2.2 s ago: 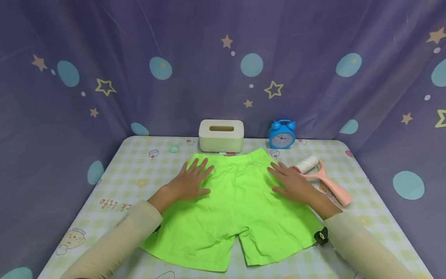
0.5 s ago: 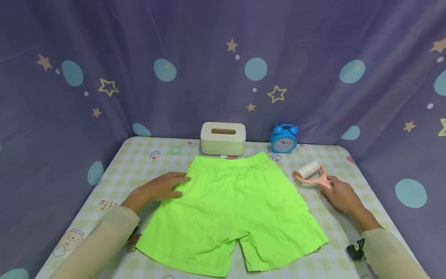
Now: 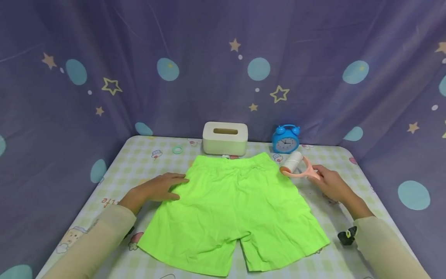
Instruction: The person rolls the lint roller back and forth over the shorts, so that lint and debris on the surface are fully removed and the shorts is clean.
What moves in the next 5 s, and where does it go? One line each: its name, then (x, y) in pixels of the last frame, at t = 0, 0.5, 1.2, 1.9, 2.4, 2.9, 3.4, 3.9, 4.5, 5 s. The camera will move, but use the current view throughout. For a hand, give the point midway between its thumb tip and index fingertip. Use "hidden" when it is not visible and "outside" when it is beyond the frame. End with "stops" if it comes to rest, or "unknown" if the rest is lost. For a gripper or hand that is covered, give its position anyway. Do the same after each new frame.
pink lint roller with white roll: (310, 172) (255, 170) (213, 165) (215, 165) (228, 165) (247, 165) (270, 166) (282, 167) (296, 168) (289, 168)
right hand: (303, 172) (250, 171) (210, 166) (212, 167) (223, 167) (241, 166) (264, 168) (276, 169) (291, 170) (285, 169)

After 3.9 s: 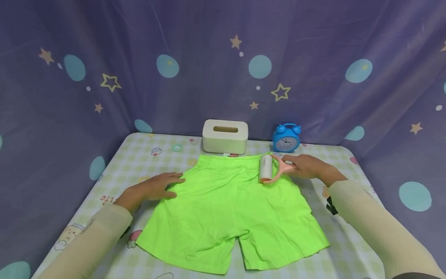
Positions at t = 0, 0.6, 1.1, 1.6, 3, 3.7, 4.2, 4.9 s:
pink lint roller with white roll: (282, 167) (298, 168) (291, 168) (273, 169) (231, 172) (210, 174) (202, 174) (208, 175)
right hand: (277, 169) (292, 169) (285, 169) (268, 168) (226, 174) (207, 176) (201, 175) (206, 177)

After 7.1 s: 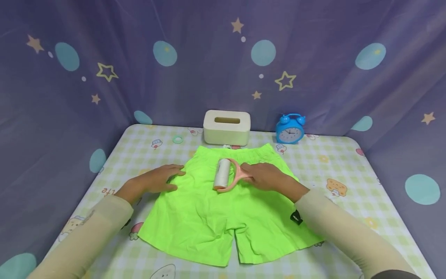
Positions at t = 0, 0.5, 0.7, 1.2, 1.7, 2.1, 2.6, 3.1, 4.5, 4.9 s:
pink lint roller with white roll: (239, 174) (258, 176) (267, 177) (298, 180) (314, 182) (323, 184) (323, 183) (302, 183) (229, 189) (207, 192)
right hand: (240, 178) (258, 180) (267, 180) (296, 184) (311, 186) (321, 189) (320, 187) (298, 185) (229, 193) (208, 195)

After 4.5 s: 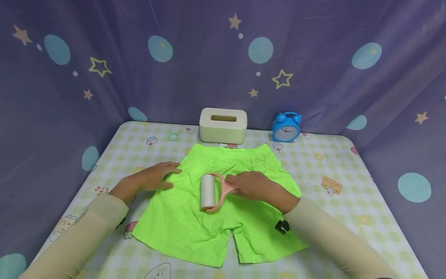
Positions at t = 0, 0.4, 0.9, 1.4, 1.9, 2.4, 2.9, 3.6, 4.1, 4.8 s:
pink lint roller with white roll: (225, 188) (203, 190) (191, 194) (193, 195) (206, 196) (230, 199) (252, 201) (289, 207) (321, 212) (331, 212)
right hand: (226, 192) (205, 194) (193, 198) (193, 199) (207, 200) (230, 203) (250, 205) (284, 210) (315, 215) (326, 216)

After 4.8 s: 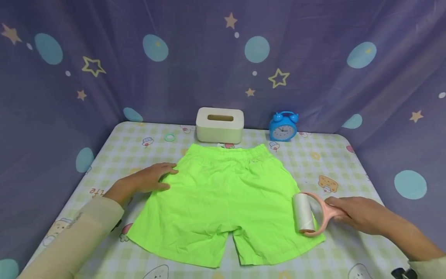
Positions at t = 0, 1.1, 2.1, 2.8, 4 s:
pink lint roller with white roll: (328, 211) (277, 210) (213, 217) (172, 222) (203, 227)
right hand: (323, 215) (273, 212) (214, 219) (173, 224) (204, 230)

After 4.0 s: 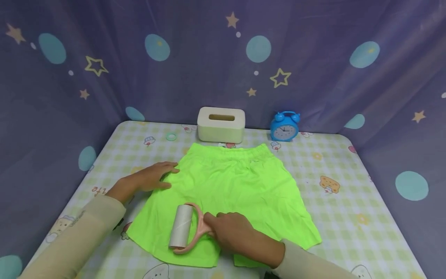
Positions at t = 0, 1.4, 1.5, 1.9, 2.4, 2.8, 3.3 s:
pink lint roller with white roll: (203, 226) (288, 229) (296, 230) (329, 232) (340, 234) (343, 210) (342, 169)
right hand: (204, 229) (285, 233) (292, 233) (322, 235) (334, 237) (336, 213) (335, 174)

